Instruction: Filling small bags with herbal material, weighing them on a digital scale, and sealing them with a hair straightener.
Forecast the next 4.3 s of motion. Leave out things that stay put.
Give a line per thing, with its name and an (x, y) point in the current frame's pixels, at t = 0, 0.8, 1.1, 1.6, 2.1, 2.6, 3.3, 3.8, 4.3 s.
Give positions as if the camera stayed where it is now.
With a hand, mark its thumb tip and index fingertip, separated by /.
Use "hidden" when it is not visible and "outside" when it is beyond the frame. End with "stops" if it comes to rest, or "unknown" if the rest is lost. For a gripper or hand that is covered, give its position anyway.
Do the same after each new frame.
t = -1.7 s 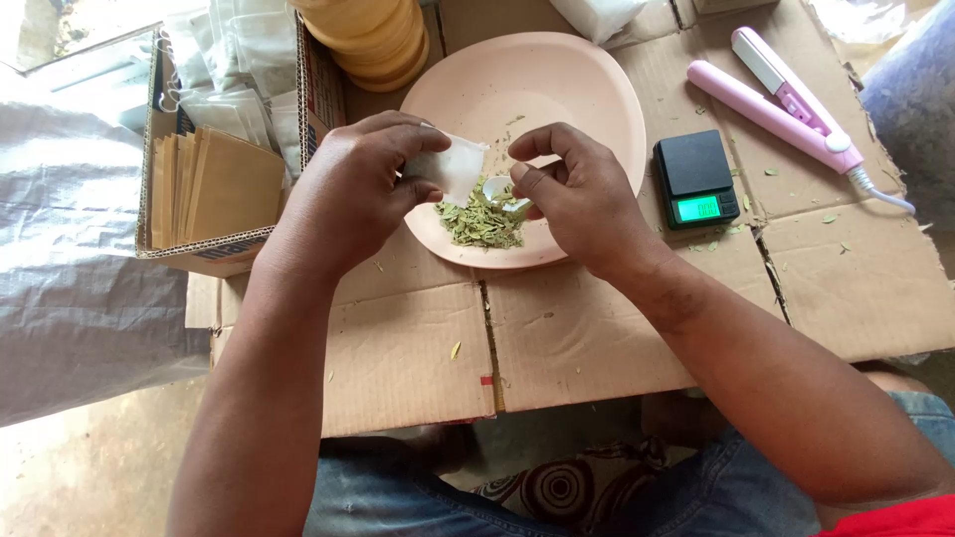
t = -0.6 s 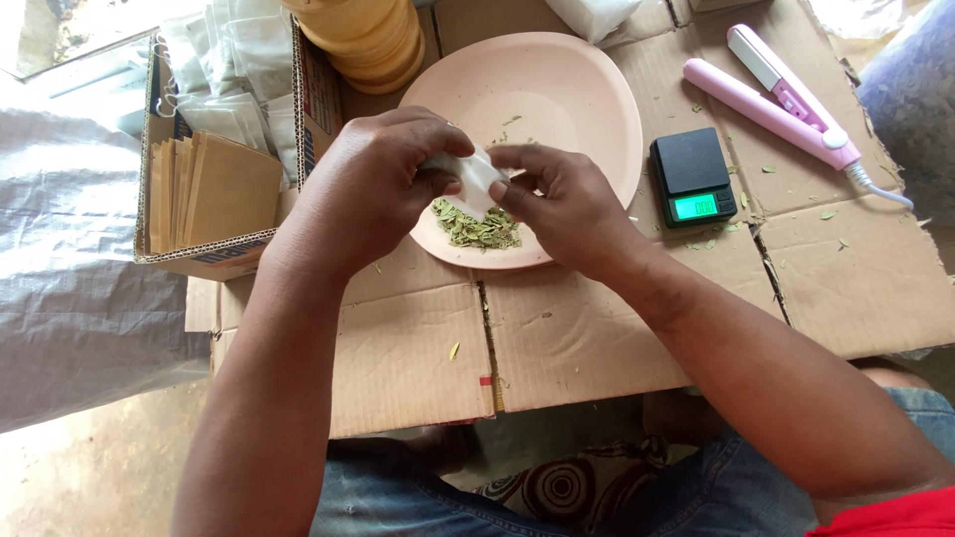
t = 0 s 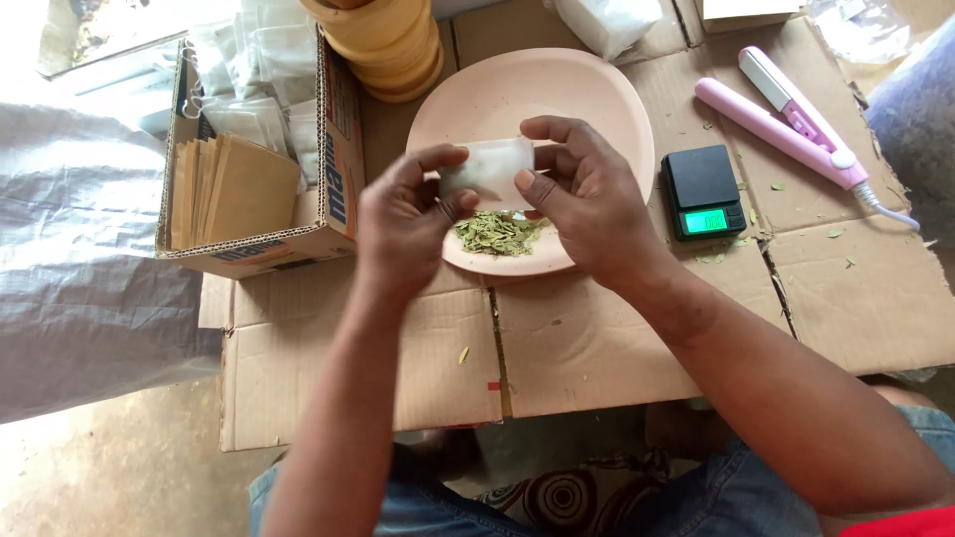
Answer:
small white tea bag: (489, 170) (506, 198) (499, 213) (491, 213) (502, 219) (633, 135) (697, 138) (692, 143) (692, 145)
left hand: (477, 196)/(461, 153) (494, 228)/(495, 220) (482, 213)/(493, 196) (469, 205)/(485, 192) (484, 218)/(496, 227) (474, 245)/(478, 227) (452, 250)/(458, 240) stops
right hand: (518, 175)/(527, 128) (525, 185)/(522, 147) (521, 195)/(507, 163) (514, 194)/(507, 164) (517, 193)/(521, 192) (672, 96)/(676, 78) (723, 95)/(725, 82) (728, 107)/(723, 88) (714, 84)/(736, 80)

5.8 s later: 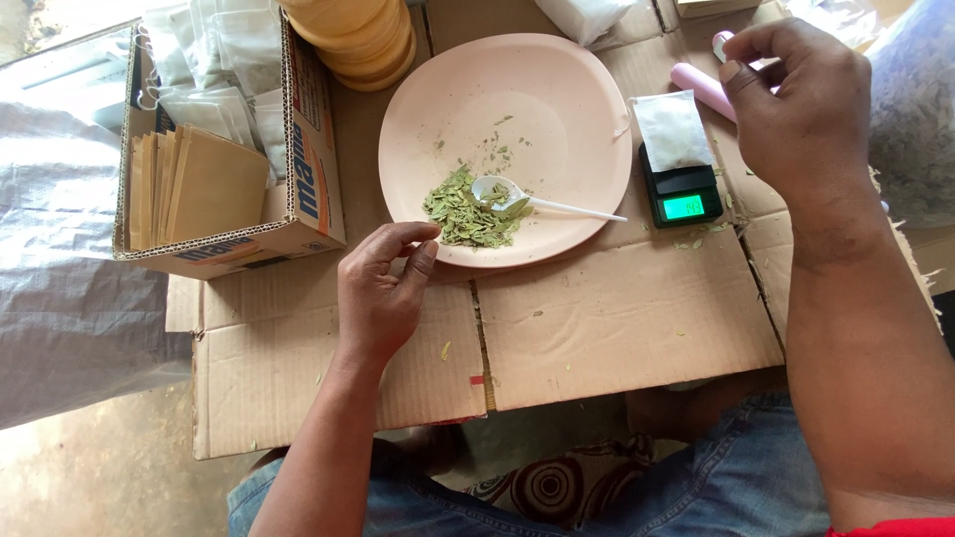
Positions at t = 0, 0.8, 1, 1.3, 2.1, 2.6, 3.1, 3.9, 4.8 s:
small white tea bag: (671, 131) (671, 131) (671, 131) (670, 131) (646, 103) (488, 184) (465, 196) (464, 208) (473, 216)
left hand: (433, 240)/(439, 231) (434, 241)/(438, 231) (433, 242)/(437, 231) (431, 242)/(438, 231) (429, 235)/(431, 214) (492, 232)/(445, 157) (453, 221)/(442, 185) (456, 220)/(439, 190) (444, 216)/(460, 206)
right hand: (727, 61)/(726, 52) (687, 76)/(715, 87) (688, 79)/(715, 85) (686, 83)/(706, 92) (669, 90)/(674, 57) (518, 176)/(527, 122) (502, 196)/(502, 174) (490, 200)/(498, 180) (473, 231)/(478, 214)

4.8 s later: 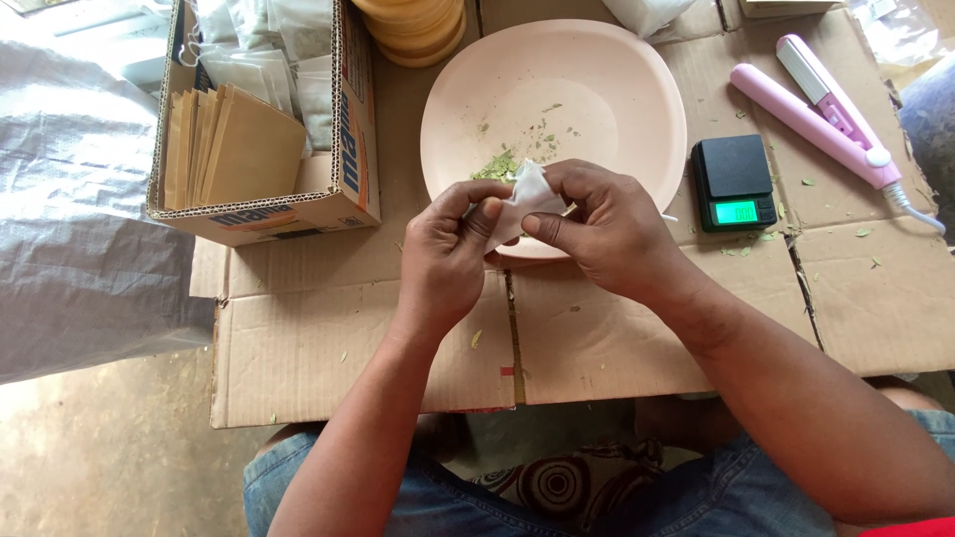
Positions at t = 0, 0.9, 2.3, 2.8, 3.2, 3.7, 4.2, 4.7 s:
small white tea bag: (521, 203) (505, 183) (491, 171) (492, 174) (493, 172) (498, 173) stops
white plastic spoon: hidden hidden (551, 180) (552, 178) (552, 177) (556, 184) (589, 190) (589, 190)
left hand: (493, 200)/(509, 191) (486, 211)/(477, 169) (468, 177)/(476, 153) (460, 173)/(477, 153) (461, 170)/(478, 152) (460, 165)/(486, 147) (470, 165)/(497, 143) (472, 159)/(497, 131)
right hand: (519, 218)/(525, 201) (556, 169)/(546, 170) (569, 165)/(558, 151) (567, 165)/(558, 149) (568, 164)/(557, 150) (569, 164)/(558, 151) (540, 202)/(559, 127) (556, 183)/(560, 112)

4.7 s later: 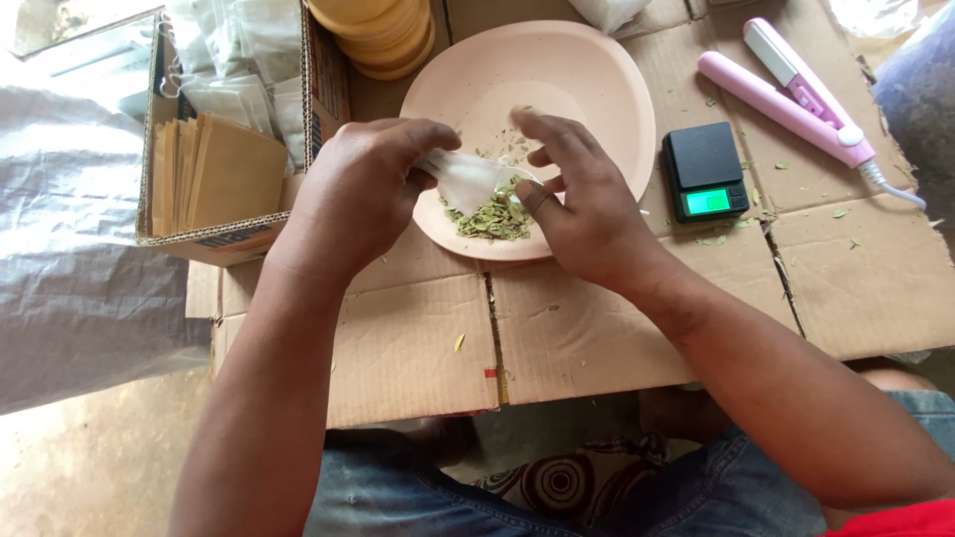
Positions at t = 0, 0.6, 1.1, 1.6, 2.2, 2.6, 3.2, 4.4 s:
small white tea bag: (469, 179) (477, 163) (491, 187) (503, 197) (513, 206) (667, 115) (712, 111) (698, 134)
left hand: (434, 168)/(455, 139) (454, 180)/(450, 132) (498, 217)/(466, 171) (511, 232)/(486, 183) (494, 205)/(500, 197) (458, 238)/(461, 221) (427, 242)/(429, 226) (430, 241)/(431, 224)
right hand: (520, 185)/(516, 115) (526, 173)/(527, 114) (521, 172)/(520, 158) (517, 171)/(519, 135) (529, 169)/(530, 145) (691, 79)/(692, 36) (732, 71)/(736, 47) (743, 69)/(749, 57)

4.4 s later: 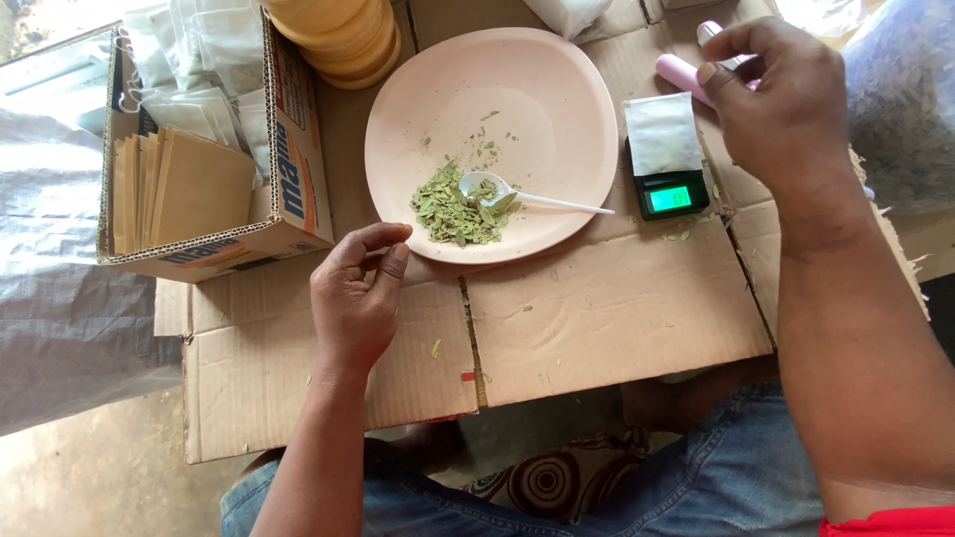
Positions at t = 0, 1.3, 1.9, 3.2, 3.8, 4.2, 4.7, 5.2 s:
small white tea bag: (662, 134) (662, 134) (659, 137) (496, 288) (458, 237) (407, 214) (435, 218) (452, 240)
pink hair straightener: (689, 76) (689, 76) (689, 76) (689, 76) (689, 76) (734, 94) (575, 129) (479, 218)
left hand: (404, 246)/(404, 229) (400, 244)/(401, 227) (400, 244)/(403, 228) (485, 280)/(503, 238) (435, 232)/(438, 230) (384, 212)/(386, 206) (411, 215)/(412, 209) (429, 221)/(434, 208)
right hand: (700, 69)/(705, 58) (719, 54)/(718, 51) (675, 93)/(681, 79) (496, 240)/(490, 236) (587, 138)/(582, 102) (727, 133)/(756, 66) (629, 171)/(619, 91) (524, 236)/(516, 180)

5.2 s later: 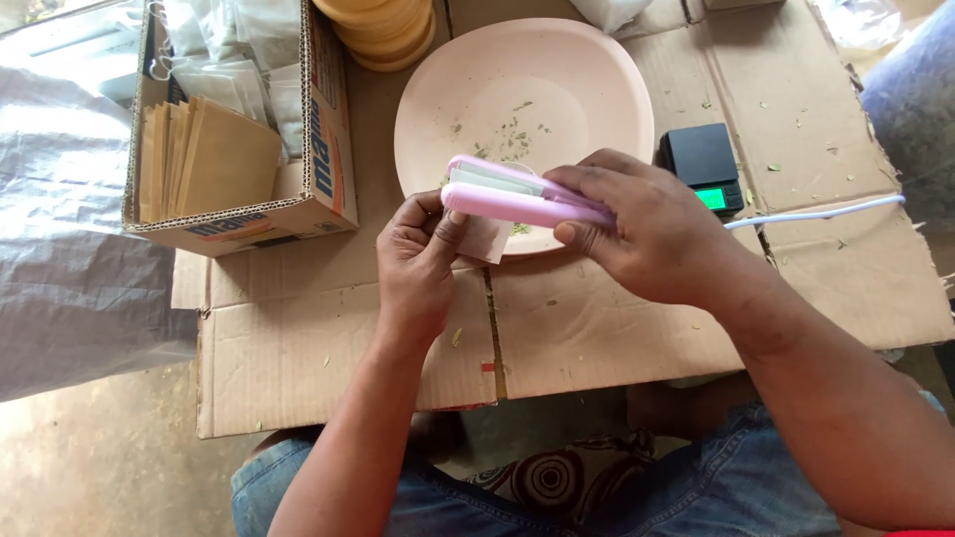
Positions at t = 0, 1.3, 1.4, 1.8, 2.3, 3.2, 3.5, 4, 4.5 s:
small white tea bag: (480, 230) (485, 229) (485, 229) (488, 225) (492, 214) stops
pink hair straightener: (545, 201) (542, 201) (541, 201) (547, 197) (554, 185) stops
left hand: (460, 209)/(465, 197) (466, 212)/(466, 198) (466, 212)/(466, 199) (469, 217)/(468, 203) (489, 230)/(484, 206) (489, 233)/(488, 215) stops
right hand: (557, 229)/(551, 173) (552, 227)/(545, 182) (554, 226)/(545, 182) (558, 220)/(552, 177) (568, 210)/(561, 171) stops

